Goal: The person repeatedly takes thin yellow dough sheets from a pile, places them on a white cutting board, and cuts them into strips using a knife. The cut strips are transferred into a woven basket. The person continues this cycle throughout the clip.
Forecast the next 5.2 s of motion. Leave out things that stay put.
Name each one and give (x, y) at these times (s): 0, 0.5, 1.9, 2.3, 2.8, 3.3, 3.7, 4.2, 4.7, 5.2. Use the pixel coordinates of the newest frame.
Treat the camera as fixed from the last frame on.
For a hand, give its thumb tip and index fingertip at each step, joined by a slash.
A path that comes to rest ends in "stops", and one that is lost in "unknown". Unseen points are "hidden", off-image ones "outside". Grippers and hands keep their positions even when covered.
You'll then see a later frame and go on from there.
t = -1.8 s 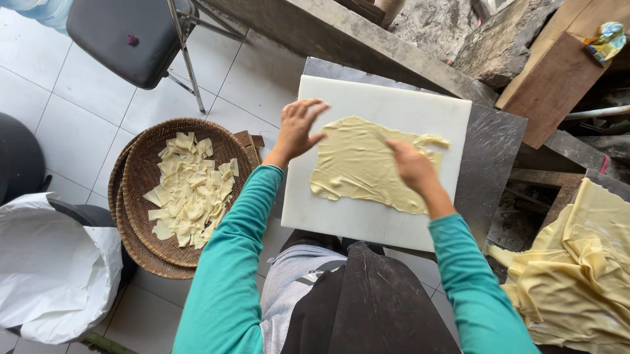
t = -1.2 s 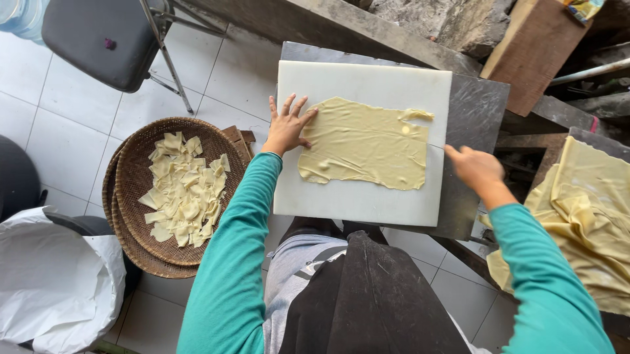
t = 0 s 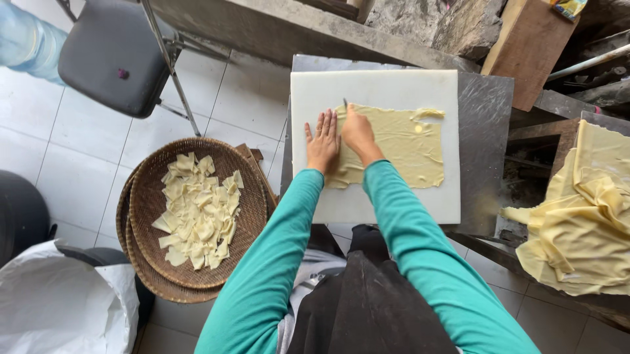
white cutting board: (376, 147) (376, 147) (376, 147) (378, 143) (349, 160) (226, 188) (285, 195) (376, 169) (413, 138) (413, 138)
small knife with teal handle: (346, 106) (365, 188) (431, 207) (465, 187) (453, 145) (239, 111) (388, 163) (451, 217) outside outside
wide yellow dough sheet: (386, 147) (386, 147) (386, 147) (386, 145) (340, 158) (182, 185) hidden hidden hidden hidden
left hand: (337, 133)/(334, 111) (344, 134)/(338, 112) (371, 144)/(363, 124) (308, 182)/(291, 180) (270, 216)/(274, 221) (205, 266)/(212, 263) (236, 266)/(241, 263) (286, 191)/(280, 190) (535, 202)/(550, 190) (580, 190)/(588, 184)
right hand: (352, 121)/(354, 104) (365, 201)/(368, 180) (425, 213)/(440, 202) (445, 190)/(456, 190) (432, 169)/(430, 159) (237, 127)/(250, 129) (376, 174)/(383, 180) (451, 222)/(458, 225) outside outside

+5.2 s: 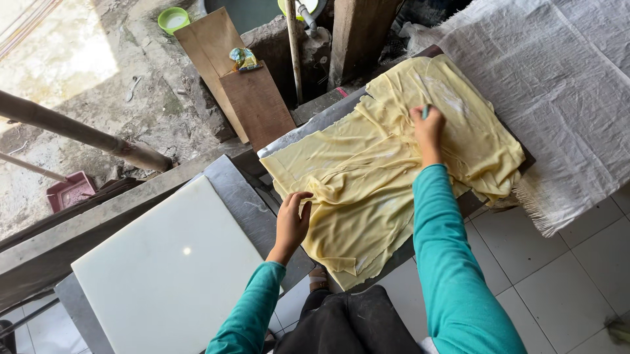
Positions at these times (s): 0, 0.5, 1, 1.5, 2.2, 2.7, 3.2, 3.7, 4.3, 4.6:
small knife with teal handle: (427, 108) (490, 137) (513, 141) (527, 184) (294, 187) (258, 245) (256, 192) (268, 226) (276, 181) (262, 237)
long tapered yellow dough sheet: (461, 123) (440, 113) (454, 115) (427, 182) (244, 275) (213, 251) (208, 254) (214, 243) (203, 217) (225, 250)
left hand: (311, 202)/(310, 194) (324, 193)/(327, 186) (326, 194)/(328, 187) (367, 146)/(391, 139) (120, 324)/(119, 318) (177, 303)/(153, 309) (133, 286)/(122, 281) (137, 279)/(131, 273) (137, 285)/(130, 278) (167, 313)/(145, 309)
right hand: (413, 109)/(417, 110) (475, 141)/(491, 134) (497, 144)/(509, 143) (480, 179)/(500, 183) (300, 215)/(300, 202) (264, 253)/(259, 242) (252, 210)/(252, 210) (267, 232)/(265, 228) (272, 191)/(273, 190) (264, 246)/(260, 232)

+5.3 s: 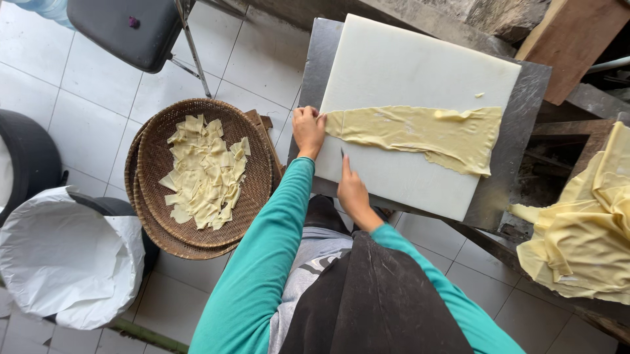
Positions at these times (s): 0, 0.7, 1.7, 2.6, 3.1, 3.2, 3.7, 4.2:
small knife with teal handle: (344, 157) (367, 130) (513, 173) (489, 159) (378, 158) (382, 181) (410, 193) (434, 194)
left hand: (327, 116)/(315, 112) (358, 139)/(357, 108) (371, 124)/(354, 126) (344, 125)/(334, 121) (364, 141)/(363, 119) (369, 140)/(366, 118) (400, 146)/(397, 122) (432, 142)/(431, 119)
right hand: (345, 178)/(348, 154) (385, 134)/(369, 127) (498, 170)/(510, 177) (471, 163)/(488, 153) (378, 180)/(381, 155) (387, 199)/(389, 173) (410, 208)/(417, 184) (435, 209)/(443, 186)

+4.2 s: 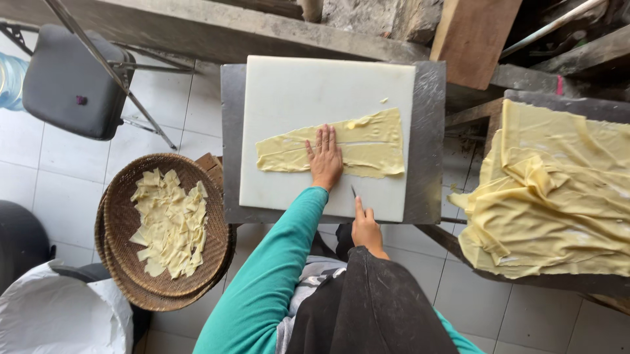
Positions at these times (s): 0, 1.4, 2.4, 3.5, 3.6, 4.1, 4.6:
white cutting board: (327, 138) (304, 166) (271, 162) (344, 113) stops
small knife with teal handle: (354, 196) (411, 170) (380, 181) outside outside outside outside
long tapered yellow dough sheet: (337, 148) (307, 166) hidden hidden hidden hidden hidden
left hand: (341, 147)/(333, 126) (230, 225)/(241, 230) (208, 232)/(216, 229) (300, 156)/(288, 150) (304, 155)/(293, 148) (533, 150)/(556, 119) outside
right hand: (359, 210)/(360, 186) (395, 179)/(394, 173) (366, 182)/(375, 170) outside outside outside outside

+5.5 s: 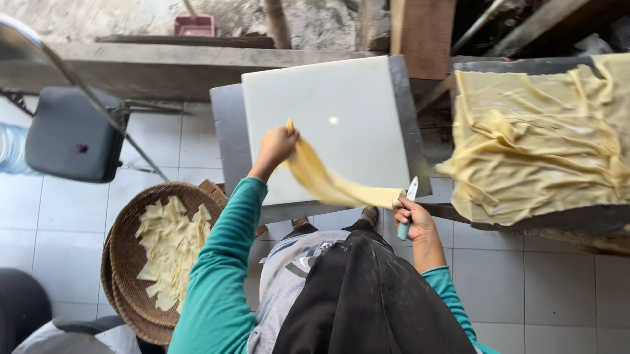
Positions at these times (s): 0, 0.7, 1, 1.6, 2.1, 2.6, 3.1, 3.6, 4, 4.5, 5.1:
small knife with teal handle: (408, 207) (408, 153) (427, 86) (386, 146) (277, 132) (391, 125) (293, 144) (346, 147) (263, 153) (278, 121) (308, 117)
yellow dough sheet with rounded end: (330, 183) (330, 156) (344, 104) (326, 145) stops
left hand: (300, 128)/(295, 135) (261, 144)/(266, 150) (268, 98)/(271, 96) (251, 156)/(233, 142) (269, 155)/(276, 124) (269, 157)/(271, 120) (262, 166)/(269, 128) (260, 173)/(263, 130) (257, 173)/(259, 134) (278, 150)/(272, 131) (302, 141)/(295, 122)
right hand: (407, 190)/(408, 195) (396, 143)/(396, 145) (413, 79)/(413, 84) (379, 147)/(386, 140) (290, 135)/(281, 134) (401, 130)/(393, 127) (308, 148)/(296, 145) (357, 151)/(349, 147) (277, 157)/(270, 153) (278, 134)/(283, 117) (310, 131)/(312, 116)

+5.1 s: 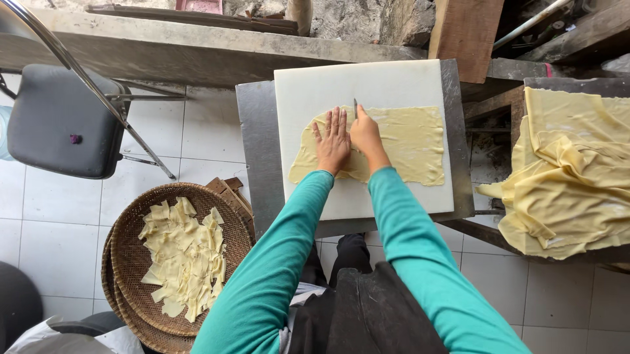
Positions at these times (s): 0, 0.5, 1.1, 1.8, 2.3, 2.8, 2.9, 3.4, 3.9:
white cutting board: (363, 141) (363, 141) (363, 141) (363, 141) (363, 141) (379, 134) (376, 137) (242, 199) (208, 223)
small knife with teal handle: (356, 108) (379, 163) (393, 192) (437, 168) (428, 205) (468, 183) (465, 174) (316, 134) (209, 146)
yellow dough sheet with rounded end: (374, 146) (374, 146) (374, 146) (374, 146) (374, 146) (381, 142) (381, 144) (242, 191) (139, 242)
left hand: (346, 134)/(342, 112) (359, 134)/(353, 111) (380, 132)/(376, 110) (420, 139)/(420, 116) (422, 140)/(421, 119) (305, 183)/(293, 184) (299, 183)/(293, 187) (207, 298)/(218, 296) (204, 315)/(212, 312)
right hand: (357, 124)/(360, 107) (377, 176)/(382, 158) (393, 213)/(397, 189) (431, 184)/(439, 164) (425, 226)/(438, 203) (458, 180)/(460, 182) (454, 177)/(456, 181) (314, 153)/(321, 154) (220, 159)/(235, 159)

